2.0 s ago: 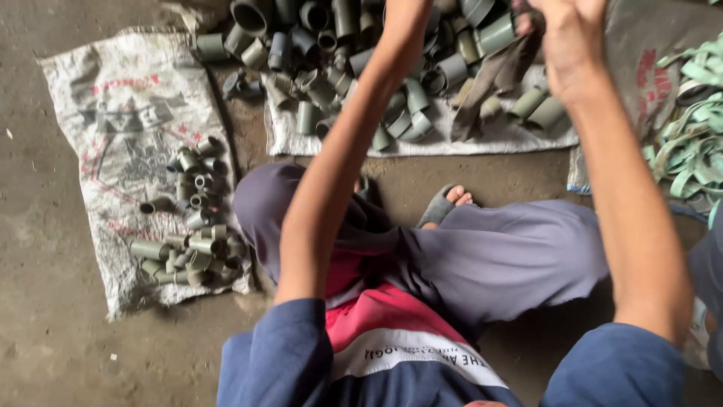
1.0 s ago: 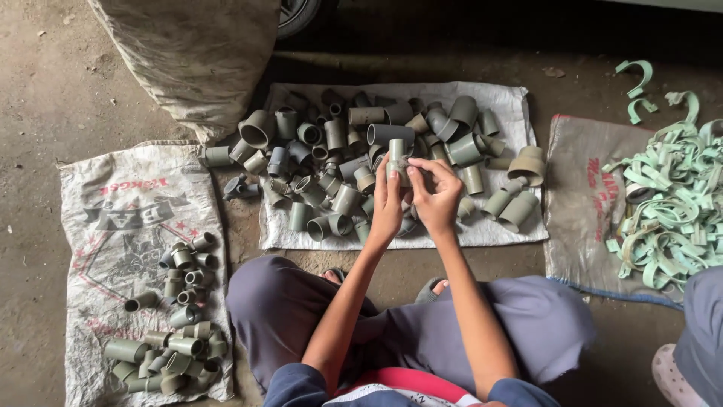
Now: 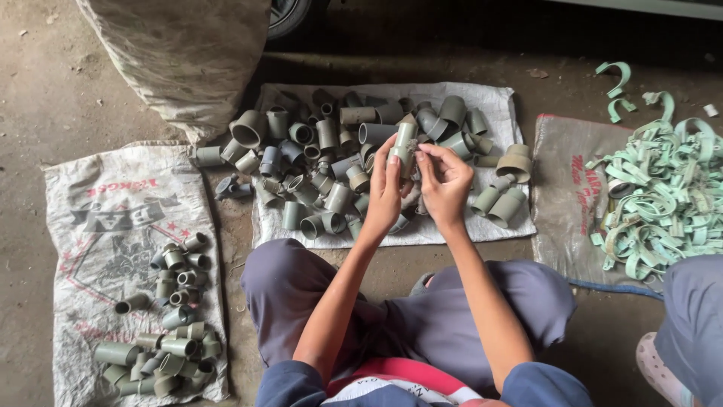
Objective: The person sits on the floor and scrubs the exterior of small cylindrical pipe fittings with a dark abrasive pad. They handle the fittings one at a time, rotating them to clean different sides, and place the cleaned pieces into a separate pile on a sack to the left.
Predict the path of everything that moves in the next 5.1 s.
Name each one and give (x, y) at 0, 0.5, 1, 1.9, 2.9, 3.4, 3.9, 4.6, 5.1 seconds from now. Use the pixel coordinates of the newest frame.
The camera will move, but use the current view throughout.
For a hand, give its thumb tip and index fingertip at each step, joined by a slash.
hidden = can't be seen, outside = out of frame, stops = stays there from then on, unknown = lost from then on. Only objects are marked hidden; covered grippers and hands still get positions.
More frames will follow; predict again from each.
light gray-green PVC reducer fitting: (403, 145) (400, 161) (390, 167) (382, 161) (386, 167) (394, 170) (388, 172) (374, 169) (362, 145)
dark gray-brown scrubbing cloth: (412, 187) (409, 193) (399, 196) (391, 201) (396, 199) (404, 195) (400, 196) (402, 188) (396, 196)
left hand: (392, 159)/(398, 135) (398, 178)/(395, 170) (388, 183)/(390, 169) (377, 175)/(375, 159) (370, 177)/(374, 179) (391, 185)/(387, 181) (373, 177)/(385, 176) (364, 172)/(363, 155) (389, 173)/(387, 169)
right hand: (419, 152)/(418, 146) (416, 155)/(414, 149) (404, 159)/(404, 154) (395, 171)/(396, 160) (405, 168)/(402, 166) (408, 164)/(409, 157) (405, 167)/(406, 161) (412, 167)/(418, 164) (390, 182)/(398, 169)

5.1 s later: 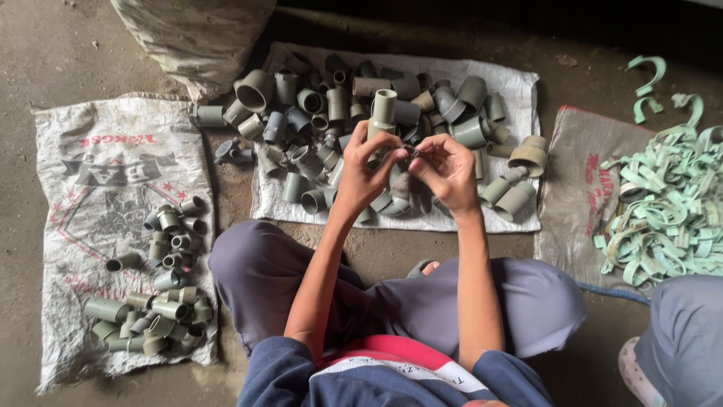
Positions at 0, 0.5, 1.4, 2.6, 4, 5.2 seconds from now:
light gray-green PVC reducer fitting: (382, 115) (397, 68) (404, 74) (409, 26) (387, 57) (406, 17)
dark gray-brown scrubbing cloth: (411, 175) (414, 155) (408, 135) (415, 132) (410, 153) (405, 164)
left hand: (407, 149)/(405, 145) (414, 113)/(413, 107) (431, 114)/(420, 115) (441, 67)/(421, 63) (421, 104)/(411, 108) (449, 65)/(439, 68)
right hand: (406, 159)/(416, 145) (435, 131)/(434, 125) (417, 135)/(420, 135) (392, 155)/(398, 151) (428, 139)/(441, 143) (396, 164)/(426, 142)

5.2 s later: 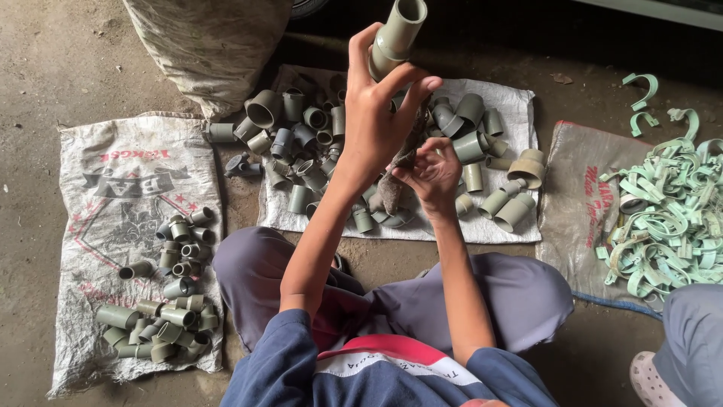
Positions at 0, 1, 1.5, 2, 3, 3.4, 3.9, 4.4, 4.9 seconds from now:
light gray-green PVC reducer fitting: (396, 37) (381, 136) (390, 159) (389, 152) (394, 148) (400, 146) (405, 145) (407, 144) (404, 164)
dark gray-brown scrubbing cloth: (400, 170) (425, 147) (428, 162) (428, 160) (430, 154) (431, 156) (433, 162) (442, 157) (444, 170)
left hand: (435, 78)/(427, 81) (367, 120)/(376, 113) (381, 155)/(385, 143) (384, 145)/(375, 139) (400, 140)/(390, 143) (402, 144)/(394, 145) (412, 148)/(401, 142) (384, 136)/(396, 137) (383, 170)/(391, 167)
right hand: (393, 171)/(422, 151) (427, 148)/(424, 133) (430, 158)/(426, 149) (433, 156)/(430, 148) (429, 153)/(426, 142) (420, 160)/(429, 141) (419, 155)/(422, 145) (433, 150)/(434, 140) (430, 162)/(429, 153)

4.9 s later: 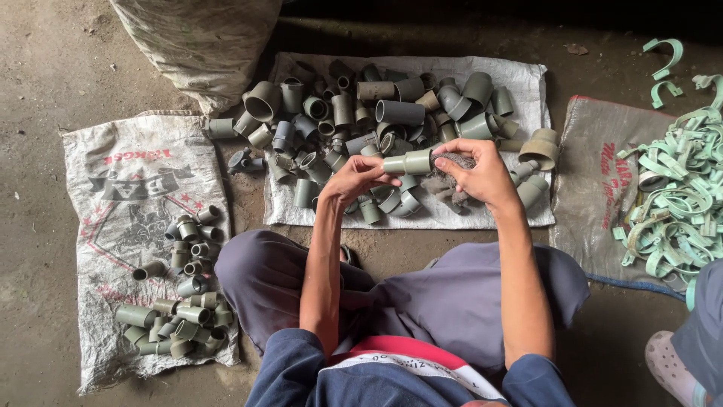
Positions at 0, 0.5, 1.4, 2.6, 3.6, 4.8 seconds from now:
light gray-green PVC reducer fitting: (408, 163) (404, 148) (405, 159) (411, 148) (394, 150) (400, 150)
dark gray-brown scrubbing cloth: (451, 171) (447, 163) (442, 165) (448, 160) (433, 160) (441, 155)
left hand: (387, 169)/(395, 165) (381, 149)/(395, 143) (384, 163)/(383, 171) (393, 154)/(397, 150) (383, 148)/(386, 152) (387, 154)/(386, 138)
right hand: (436, 162)/(434, 153) (426, 166)/(435, 143) (414, 169)/(418, 149) (425, 150)/(429, 144) (410, 169)/(423, 141) (424, 152)/(433, 141)

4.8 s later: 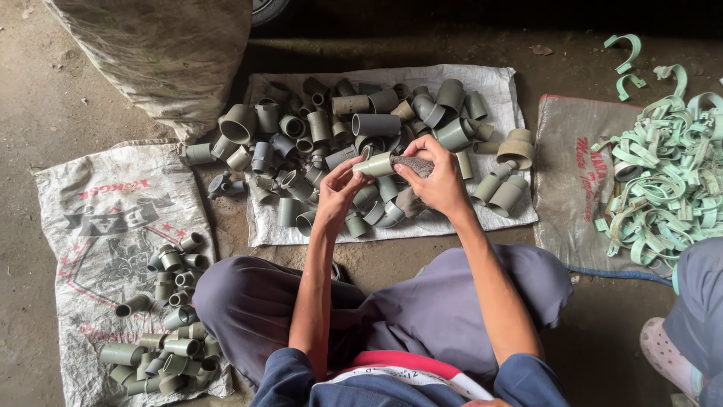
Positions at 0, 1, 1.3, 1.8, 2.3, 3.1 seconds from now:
light gray-green PVC reducer fitting: (374, 166) (371, 172) (373, 159) (323, 129) (357, 163) (373, 152)
dark gray-brown scrubbing cloth: (413, 170) (404, 176) (411, 170) (392, 141) (407, 141) (405, 144)
left hand: (361, 172)/(360, 155) (362, 176)/(358, 157) (358, 161)/(348, 139) (304, 128)/(293, 128) (341, 163)/(343, 157) (358, 152)/(363, 144)
right hand: (397, 168)/(404, 156) (394, 180)/(396, 146) (394, 168)/(400, 132) (383, 145)/(387, 129) (402, 146)/(400, 131) (402, 147)/(405, 135)

